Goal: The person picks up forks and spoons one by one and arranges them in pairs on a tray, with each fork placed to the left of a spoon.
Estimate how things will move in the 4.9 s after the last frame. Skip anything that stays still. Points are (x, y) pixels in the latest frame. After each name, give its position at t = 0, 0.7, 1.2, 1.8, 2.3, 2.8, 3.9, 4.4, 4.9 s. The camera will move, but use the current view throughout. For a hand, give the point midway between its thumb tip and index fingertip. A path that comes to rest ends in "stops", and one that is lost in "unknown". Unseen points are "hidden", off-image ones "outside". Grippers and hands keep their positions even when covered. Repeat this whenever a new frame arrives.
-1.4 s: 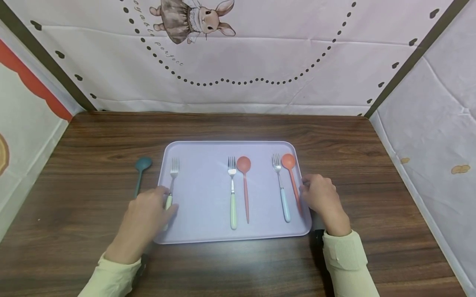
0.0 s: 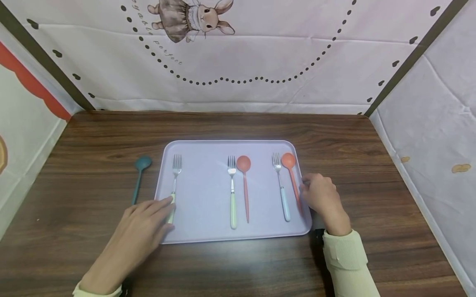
left hand: (165, 215) (166, 215) (163, 213) (153, 207) (144, 203) (136, 202) (125, 204) (123, 210) (124, 211)

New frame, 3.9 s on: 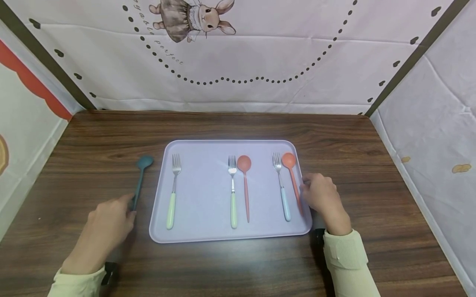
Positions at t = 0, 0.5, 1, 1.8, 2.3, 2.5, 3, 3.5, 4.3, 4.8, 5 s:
dark teal spoon: (140, 181) (140, 181) (141, 182) (146, 182) (155, 181) (156, 181) (165, 183) (174, 186) (184, 184) (188, 184) (188, 184)
left hand: (126, 203) (124, 210) (125, 210) (129, 211) (134, 207) (136, 207) (141, 206) (148, 205) (168, 203) (176, 207) (178, 210)

